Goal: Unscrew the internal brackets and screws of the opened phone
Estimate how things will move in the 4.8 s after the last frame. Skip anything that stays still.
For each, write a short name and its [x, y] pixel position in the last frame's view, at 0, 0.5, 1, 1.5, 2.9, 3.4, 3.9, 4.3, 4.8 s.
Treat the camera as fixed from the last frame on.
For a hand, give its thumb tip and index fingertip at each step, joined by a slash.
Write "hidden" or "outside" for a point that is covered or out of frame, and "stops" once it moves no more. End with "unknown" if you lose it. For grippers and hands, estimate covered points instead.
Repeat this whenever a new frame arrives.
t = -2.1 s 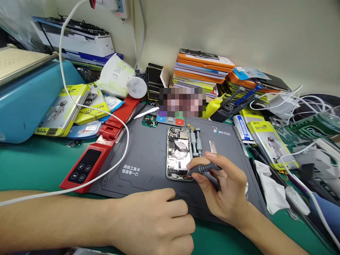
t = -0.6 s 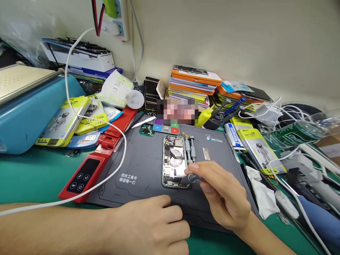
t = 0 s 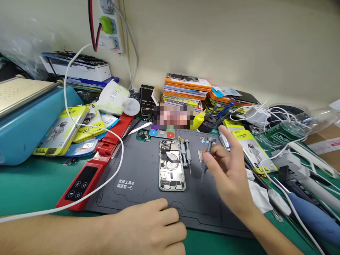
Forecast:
gray precision screwdriver: [206, 157] [200, 153] [199, 158] stops
gray precision screwdriver: [188, 154] [188, 154] [188, 151] [192, 155] [196, 152] [174, 154] [169, 155] stops
left hand: [180, 249]/[171, 247] outside/[172, 247] [179, 250]/[172, 246] outside/[172, 246] outside/[173, 246] outside/[173, 253] [152, 137]/[143, 148] [154, 146]/[148, 154] [156, 152]/[150, 157]
right hand: [208, 153]/[220, 127] [197, 151]/[195, 149] [187, 154]/[191, 153] [193, 156]/[194, 154] [197, 151]/[201, 139] [174, 155]/[185, 138] [169, 162]/[172, 142] stops

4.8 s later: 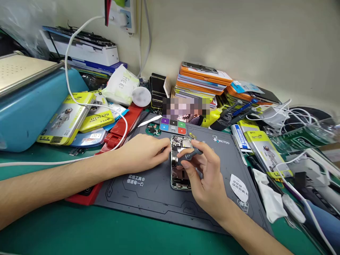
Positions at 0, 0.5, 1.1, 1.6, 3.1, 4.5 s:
gray precision screwdriver: [189, 156] [186, 159] [191, 159] [197, 155] [191, 158] [201, 158]
left hand: [167, 149]/[162, 154] [167, 150]/[161, 155] [171, 165]/[175, 162] [173, 159]/[173, 162] [172, 167]/[173, 171] [173, 162]/[171, 162]
right hand: [185, 162]/[191, 140] [188, 168]/[190, 146] [188, 166]/[202, 144] [195, 162]/[206, 139] [192, 164]/[197, 141] [197, 162]/[213, 140]

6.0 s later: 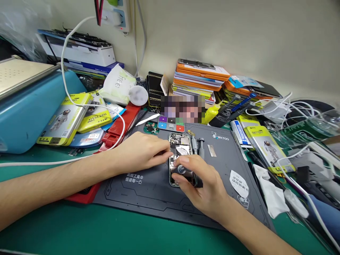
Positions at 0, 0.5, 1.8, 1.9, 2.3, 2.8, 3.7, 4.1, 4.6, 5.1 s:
gray precision screwdriver: [181, 169] [182, 167] [192, 158] [191, 158] [192, 158] [191, 159] [186, 165] [184, 167] [187, 162] [194, 157]
left hand: [169, 154]/[162, 155] [172, 156]/[166, 158] [171, 155]/[168, 158] [170, 156]/[168, 158] [168, 155]/[167, 158] [169, 158]/[163, 159] [169, 156]/[161, 158] [170, 155]/[162, 156] [171, 154]/[167, 156] [172, 168]/[171, 171]
right hand: [178, 174]/[176, 157] [187, 175]/[186, 153] [192, 165]/[198, 141] [192, 165]/[197, 141] [191, 165]/[198, 140] [190, 166]/[197, 142] [184, 172]/[190, 149] [181, 173]/[184, 153] [183, 171]/[189, 143] [190, 163]/[203, 140]

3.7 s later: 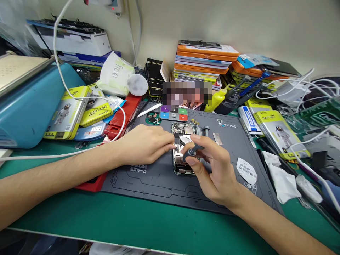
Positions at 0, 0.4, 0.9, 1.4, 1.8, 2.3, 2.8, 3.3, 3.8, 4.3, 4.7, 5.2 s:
gray precision screwdriver: [190, 153] [189, 155] [191, 150] [199, 144] [202, 146] [194, 157] [189, 160] [187, 164] [189, 162] [196, 158] [203, 156] [223, 153]
left hand: [173, 145]/[165, 148] [174, 144]/[166, 146] [175, 144]/[171, 145] [176, 157]/[176, 160] [177, 157]/[176, 158] [171, 136]/[171, 137] [170, 136]/[170, 138] [175, 148]/[174, 149] [176, 162]/[176, 164] [175, 167]/[179, 171] [177, 163]/[178, 166] [178, 158]/[178, 162]
right hand: [189, 161]/[194, 136] [185, 162]/[188, 139] [187, 159]/[193, 130] [195, 151]/[209, 126] [196, 152]/[216, 130] [190, 164]/[193, 143] [185, 168]/[185, 149] [195, 171]/[184, 154] [187, 167]/[191, 148] [191, 165]/[208, 145] [198, 161]/[218, 142] [211, 158]/[249, 138]

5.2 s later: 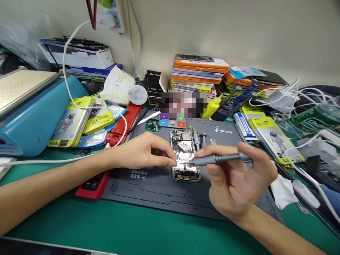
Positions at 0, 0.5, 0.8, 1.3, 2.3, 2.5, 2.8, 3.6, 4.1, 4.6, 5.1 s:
gray precision screwdriver: [215, 159] [192, 163] [190, 164] [188, 166] [185, 174] [186, 171] [185, 171] [191, 162] [189, 164] stops
left hand: [175, 164]/[176, 168] [174, 149]/[171, 155] [173, 146]/[171, 152] [175, 146]/[172, 152] [175, 146]/[172, 150] [175, 149]/[173, 152] [174, 153]/[173, 155] [175, 155]/[173, 157] [174, 162]/[175, 163] stops
right hand: [206, 164]/[235, 146] [191, 170]/[198, 143] [188, 171]/[190, 149] [186, 172]/[186, 150] [192, 181]/[177, 165] [189, 178]/[177, 161] [191, 177]/[177, 160] [188, 168]/[189, 147] [188, 171]/[185, 151] stops

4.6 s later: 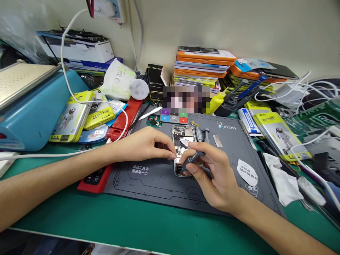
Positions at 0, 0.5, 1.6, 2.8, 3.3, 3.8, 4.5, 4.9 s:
gray precision screwdriver: [192, 159] [192, 160] [188, 165] [201, 150] [198, 153] [198, 156] [196, 164] [197, 162]
left hand: [176, 157]/[177, 158] [175, 156]/[176, 158] [175, 157]/[176, 158] [176, 147]/[171, 151] [165, 137]/[160, 139] [160, 134]/[155, 139] [159, 135]/[155, 137] [165, 136]/[156, 137]
right hand: [191, 166]/[190, 146] [190, 167]/[190, 147] [184, 173]/[183, 151] [198, 155]/[201, 134] [196, 161]/[194, 141] [193, 163]/[193, 144] [195, 171]/[190, 153] [196, 169]/[194, 151]

